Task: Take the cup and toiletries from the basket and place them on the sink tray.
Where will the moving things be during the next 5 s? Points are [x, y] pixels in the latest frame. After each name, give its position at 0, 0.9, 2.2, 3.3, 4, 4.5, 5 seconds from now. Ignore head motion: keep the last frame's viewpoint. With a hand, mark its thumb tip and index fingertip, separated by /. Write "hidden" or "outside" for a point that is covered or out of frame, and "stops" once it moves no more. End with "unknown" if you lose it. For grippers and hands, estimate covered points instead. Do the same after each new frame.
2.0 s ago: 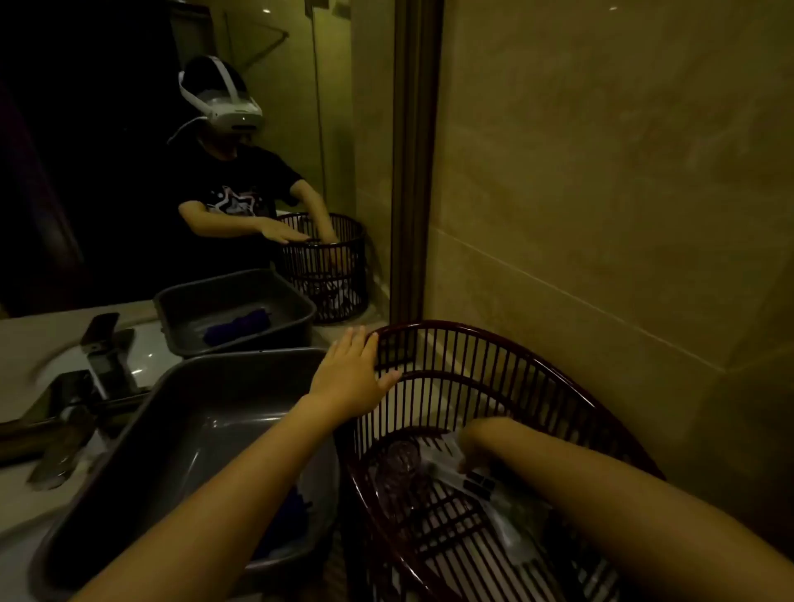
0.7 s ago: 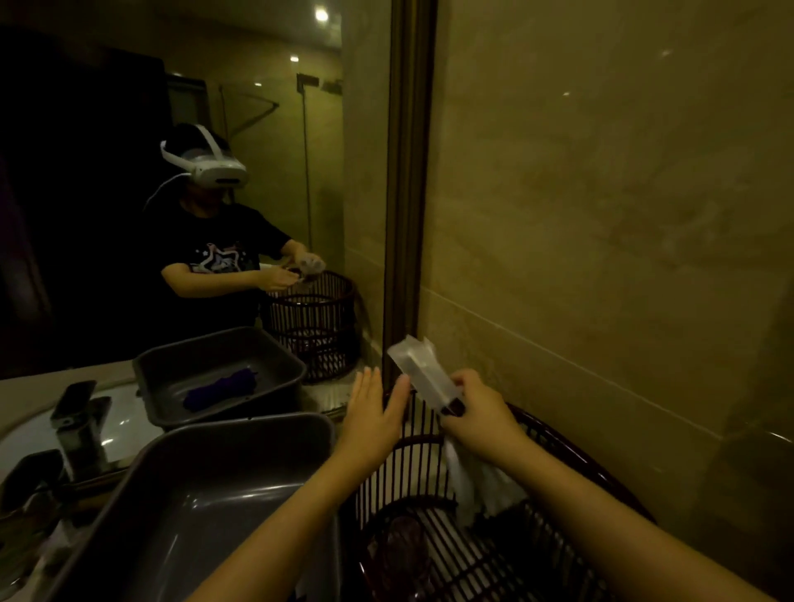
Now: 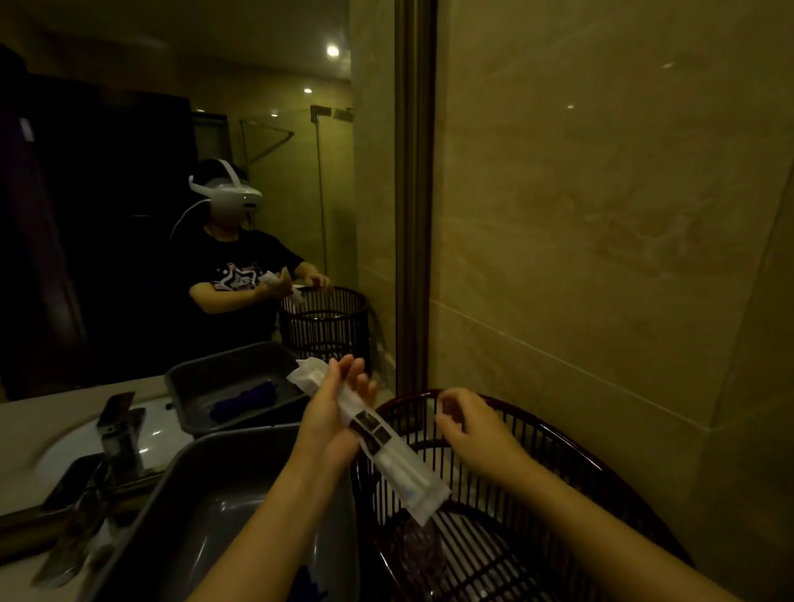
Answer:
purple glass cup: [422, 556] hidden [319, 389] hidden outside outside outside
wrapped toothbrush packet: [370, 434] [355, 473] [213, 489] hidden outside outside outside
wrapped toothbrush packet: [373, 432] [358, 470] [218, 485] hidden outside outside outside
left hand: [337, 358]/[353, 358] [320, 389]/[326, 415] [247, 369]/[263, 373] unknown
right hand: [430, 407]/[431, 388] [397, 563]/[413, 509] [310, 399]/[320, 336] unknown

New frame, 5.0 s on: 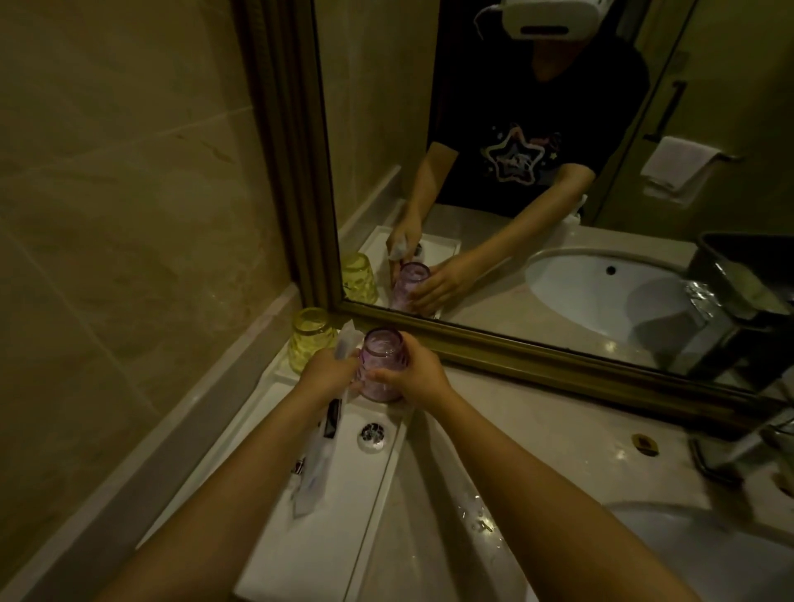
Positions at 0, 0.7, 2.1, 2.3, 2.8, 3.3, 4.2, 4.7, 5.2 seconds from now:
wrapped toothbrush packet: [329, 420] [280, 413] [244, 500] [262, 455] [245, 451] stops
wrapped toothbrush packet: [331, 420] [276, 417] [288, 363] [308, 353] [278, 359] [275, 362] [265, 418] [245, 443] [253, 467]
left hand: [360, 357]/[354, 362] [309, 326]/[325, 326] [269, 471]/[272, 445] [250, 495]/[239, 443] [220, 505]/[209, 462] [214, 504]/[215, 469] [279, 487]/[289, 476] [238, 514]/[246, 492] [199, 552]/[225, 516]
right hand: [364, 375]/[385, 337] [364, 359]/[376, 333] [287, 394]/[293, 396] [301, 377]/[303, 380] [292, 387]/[284, 397] [280, 398]/[285, 392] [287, 434]/[280, 423] [314, 352]/[307, 364] [307, 390]/[319, 380]

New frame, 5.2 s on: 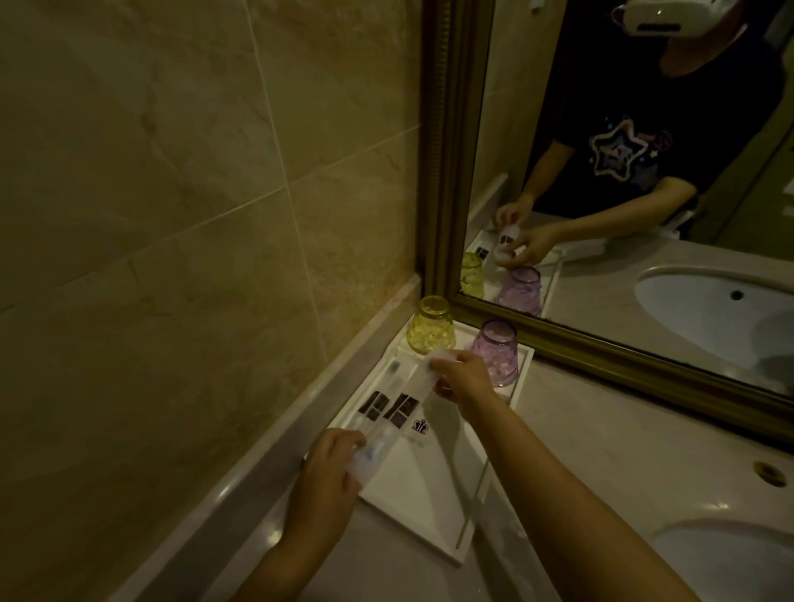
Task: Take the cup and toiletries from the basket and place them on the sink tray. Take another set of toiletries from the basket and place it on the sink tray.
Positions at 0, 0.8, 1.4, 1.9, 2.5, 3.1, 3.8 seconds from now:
left hand: [349, 470]/[372, 447] [361, 459]/[358, 466] [378, 449]/[380, 437] [367, 439]/[362, 417] [435, 456]/[426, 411] outside unknown
right hand: [431, 363]/[438, 358] [434, 367]/[433, 369] [410, 373]/[410, 365] [414, 379]/[425, 356] [474, 483]/[518, 420] outside unknown

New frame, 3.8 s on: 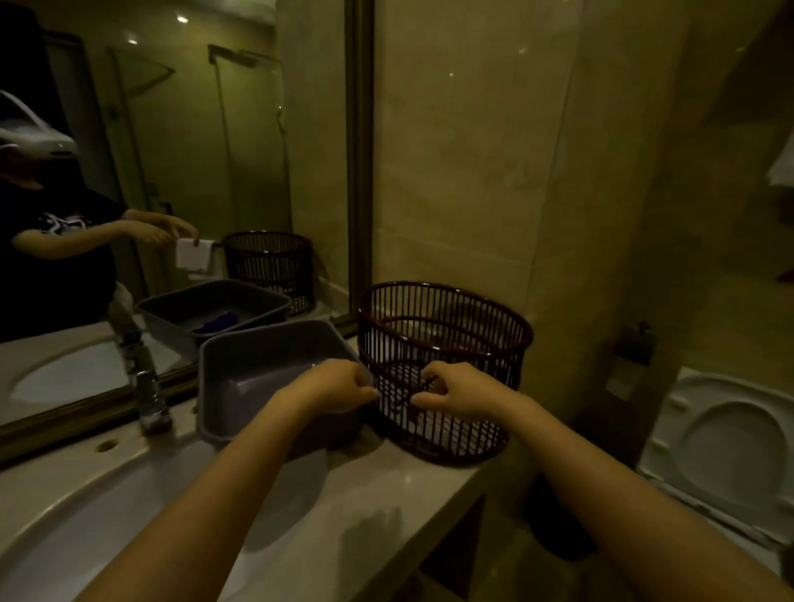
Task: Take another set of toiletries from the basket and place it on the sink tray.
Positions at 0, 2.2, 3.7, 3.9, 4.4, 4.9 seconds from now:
long wrapped comb packet: hidden [440, 452] [144, 468] outside outside outside
small white sachet with black label: hidden hidden [125, 435] outside outside outside

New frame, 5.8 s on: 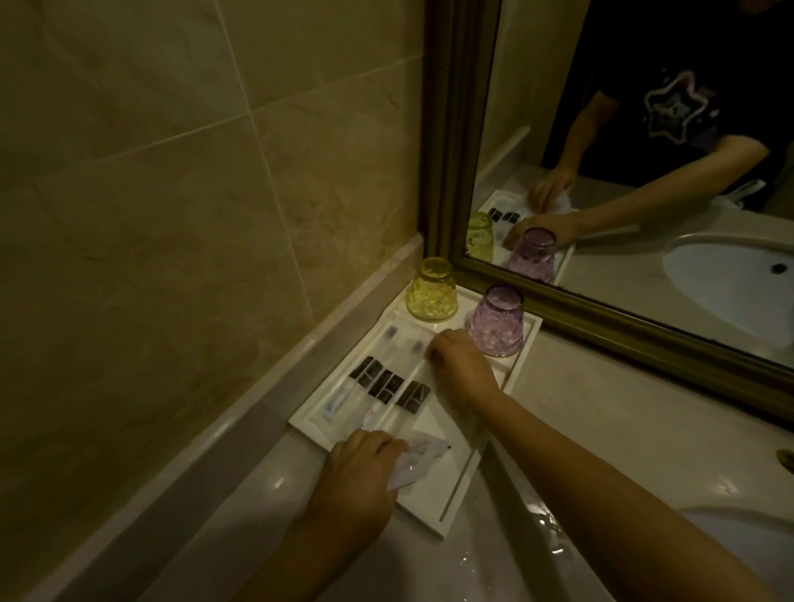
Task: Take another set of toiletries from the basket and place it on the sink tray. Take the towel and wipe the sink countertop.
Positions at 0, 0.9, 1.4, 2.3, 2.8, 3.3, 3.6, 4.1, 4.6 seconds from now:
small white sachet with black label: [417, 459] [435, 430] [447, 434] stops
left hand: [398, 473]/[407, 432] [396, 421]/[414, 436] [428, 468]/[420, 437] [454, 460]/[437, 412] outside unknown
right hand: [441, 364]/[430, 356] [466, 412]/[462, 420] [472, 403]/[468, 395] [510, 477]/[544, 415] outside unknown

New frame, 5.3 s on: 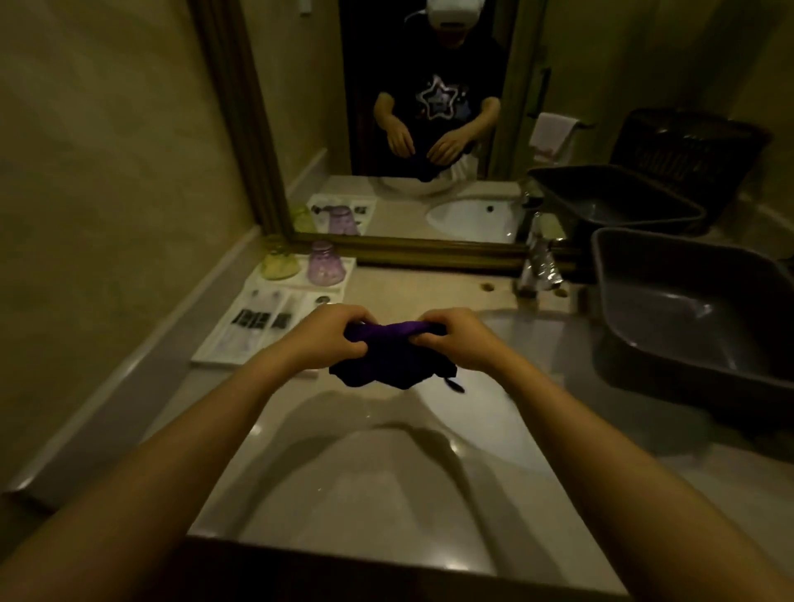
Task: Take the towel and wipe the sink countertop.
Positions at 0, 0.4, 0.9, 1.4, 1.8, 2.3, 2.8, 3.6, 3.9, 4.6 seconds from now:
purple towel: [392, 353] [347, 400] [340, 421] [304, 434] [313, 460] [371, 365] [381, 311] [356, 468] [364, 356] [365, 351]
left hand: [367, 346]/[379, 331] [322, 409]/[329, 391] [216, 406]/[213, 386] [227, 418]/[223, 389] [227, 417]/[222, 389] [271, 406]/[257, 378] stops
right hand: [413, 335]/[410, 336] [356, 406]/[361, 401] [297, 436]/[291, 410] [257, 454]/[251, 423] [267, 492]/[256, 454] [338, 374]/[335, 350] [353, 314]/[354, 296] [321, 486]/[295, 449] [350, 336]/[343, 321] [353, 348]/[350, 323]

